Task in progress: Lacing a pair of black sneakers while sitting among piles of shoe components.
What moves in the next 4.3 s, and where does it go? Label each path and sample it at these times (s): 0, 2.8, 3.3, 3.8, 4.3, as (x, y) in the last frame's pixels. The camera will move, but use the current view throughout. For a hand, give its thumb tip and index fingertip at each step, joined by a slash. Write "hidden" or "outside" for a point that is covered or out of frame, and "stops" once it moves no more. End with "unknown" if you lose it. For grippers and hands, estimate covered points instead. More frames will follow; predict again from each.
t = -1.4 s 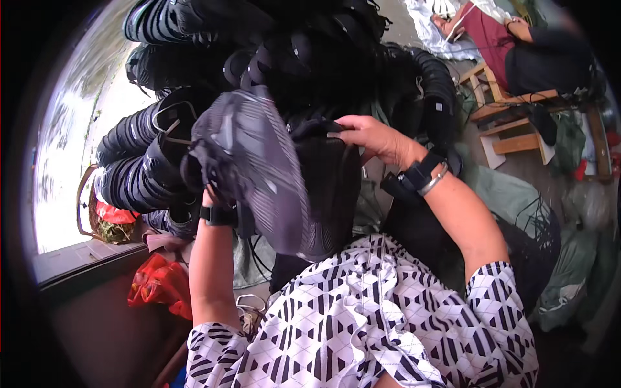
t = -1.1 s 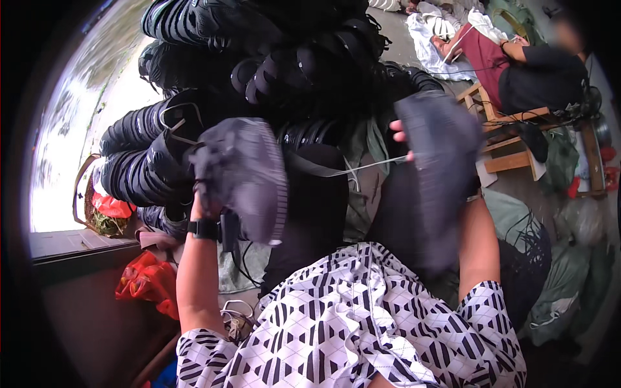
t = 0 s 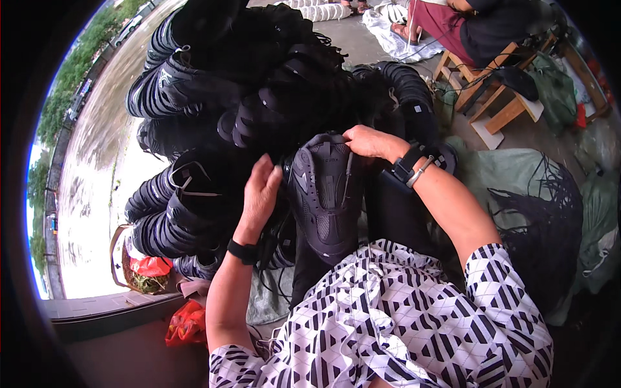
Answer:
flat dark grey shoelace: hidden (349, 191) (394, 126) (375, 197) (364, 219)
left hand: (289, 171)/(285, 161) (140, 171)/(140, 162) (274, 184)/(274, 184) (348, 208)/(349, 205) (357, 226)/(355, 223)
right hand: (342, 146)/(342, 148) (385, 204)/(387, 213) (452, 107)/(453, 115) (400, 188)/(399, 194) (368, 206)/(360, 183)

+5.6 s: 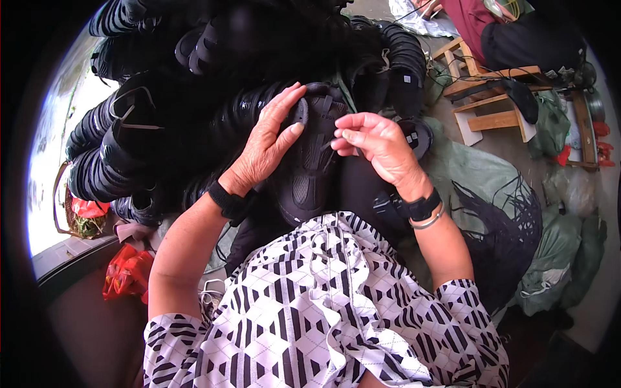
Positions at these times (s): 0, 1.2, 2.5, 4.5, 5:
flat dark grey shoelace: (336, 142) (328, 169) (325, 168) (323, 171) (307, 165)
left hand: (303, 127)/(303, 91) (299, 159)/(301, 117) (295, 165)/(296, 123) (58, 166)/(56, 160) (65, 152)/(64, 149)
right hand: (346, 134)/(337, 125) (335, 166)/(333, 162) (325, 166)/(330, 164) (519, 184)/(520, 175) (533, 275)/(541, 267)

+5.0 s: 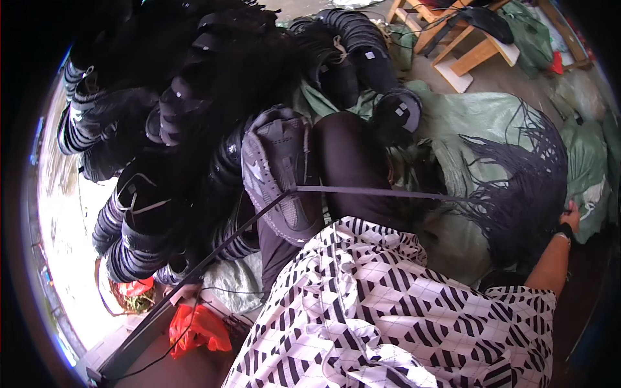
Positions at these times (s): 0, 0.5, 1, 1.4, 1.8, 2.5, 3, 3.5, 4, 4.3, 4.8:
flat dark grey shoelace: (295, 189) (308, 182) (321, 190) (320, 188) (318, 193) (313, 194) (299, 177) (302, 179) (300, 176) (300, 184) (290, 145)
left hand: (87, 253)/(85, 251) (262, 177)/(271, 174) (307, 168)/(300, 168) (304, 173)/(296, 171) (306, 185)/(302, 182) (305, 189)/(302, 184) (292, 151)/(298, 156) (301, 169)/(298, 174) (301, 184)/(288, 185) (295, 173)/(287, 176) (272, 143)/(269, 135)
right hand: (566, 200)/(572, 190) (354, 146)/(348, 142) (330, 185)/(326, 186) (324, 182)/(323, 187) (320, 190)/(318, 195) (312, 196)/(313, 197) (313, 195)/(312, 176) (311, 196)/(312, 181) (306, 196)/(306, 180) (311, 198)/(314, 185) (310, 142)/(310, 158)

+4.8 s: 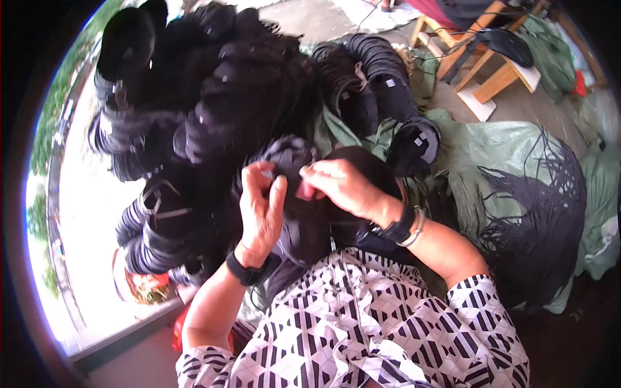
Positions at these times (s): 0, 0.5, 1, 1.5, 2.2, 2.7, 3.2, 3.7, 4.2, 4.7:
dark grey sneaker upper with silver logo: (296, 202) (296, 202) (296, 202) (296, 202) (291, 200) (294, 205) (292, 201) (288, 208) (283, 222) (283, 222)
flat dark grey shoelace: (291, 180) (337, 203) (313, 214) (302, 216) (294, 217) (296, 217) (296, 216) (293, 200) (295, 163) (290, 164)
left hand: (275, 178)/(274, 170) (279, 212)/(278, 209) (285, 225)/(287, 225) (294, 220)/(294, 228) (292, 223)/(287, 224) (289, 226)/(285, 208) (292, 229)/(288, 220) (294, 225)/(287, 218) (288, 170)/(294, 167) (296, 180)/(290, 166)
right hand: (308, 179)/(309, 193) (517, 140)/(515, 139) (347, 243)/(360, 248) (295, 185)/(296, 192) (293, 211)/(303, 226) (298, 221)/(301, 219) (299, 216)/(299, 218) (305, 183)/(306, 176) (298, 134)/(303, 140) (277, 145)/(272, 156)

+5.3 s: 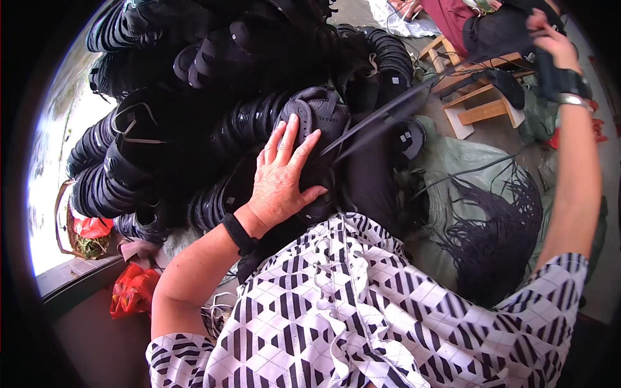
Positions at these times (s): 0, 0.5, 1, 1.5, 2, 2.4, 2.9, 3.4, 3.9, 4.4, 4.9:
flat dark grey shoelace: (374, 124) (407, 127) (384, 132) (330, 147) (328, 155) (332, 156) (343, 161) (327, 110) (334, 106) (365, 112) (349, 128)
left hand: (313, 192)/(318, 132) (361, 156)/(362, 107) (374, 135)/(369, 147) (298, 183)/(284, 175) (303, 177)/(297, 171) (307, 168)/(296, 168) (324, 175)/(322, 168) (317, 186)/(315, 176) (300, 195)/(280, 174) (299, 161)/(280, 157) (313, 157)/(323, 138)
right hand: (538, 31)/(530, 19) (589, 82)/(588, 76) (573, 81)/(566, 68) (345, 158)/(342, 173) (342, 166)/(347, 178) (343, 165)/(344, 179) (352, 175)/(354, 186) (334, 54)/(351, 80) (355, 31)/(364, 57) (374, 74)/(393, 98) (393, 100)/(419, 98)

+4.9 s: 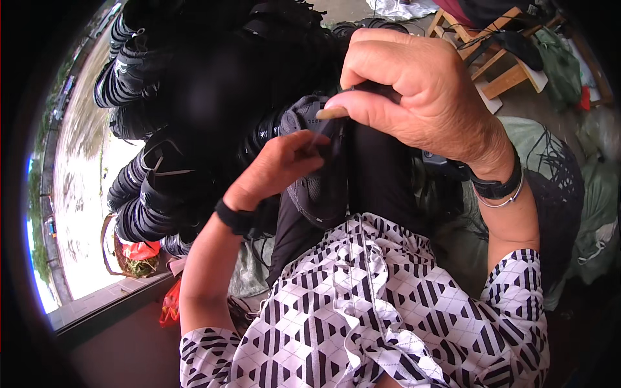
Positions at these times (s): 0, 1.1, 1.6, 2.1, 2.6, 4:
flat dark grey shoelace: (332, 134) (307, 172) (309, 175) (317, 175) (317, 174) (322, 163)
left hand: (318, 164)/(326, 144) (141, 199)/(142, 200) (135, 195)/(139, 192) (283, 170)/(287, 181) (289, 171)/(293, 182) (297, 168)/(300, 155)
right hand: (337, 102)/(363, 91) (476, 137)/(478, 151) (431, 131)/(424, 129) (351, 171)/(354, 169) (341, 164)/(351, 166) (345, 159)/(338, 152)

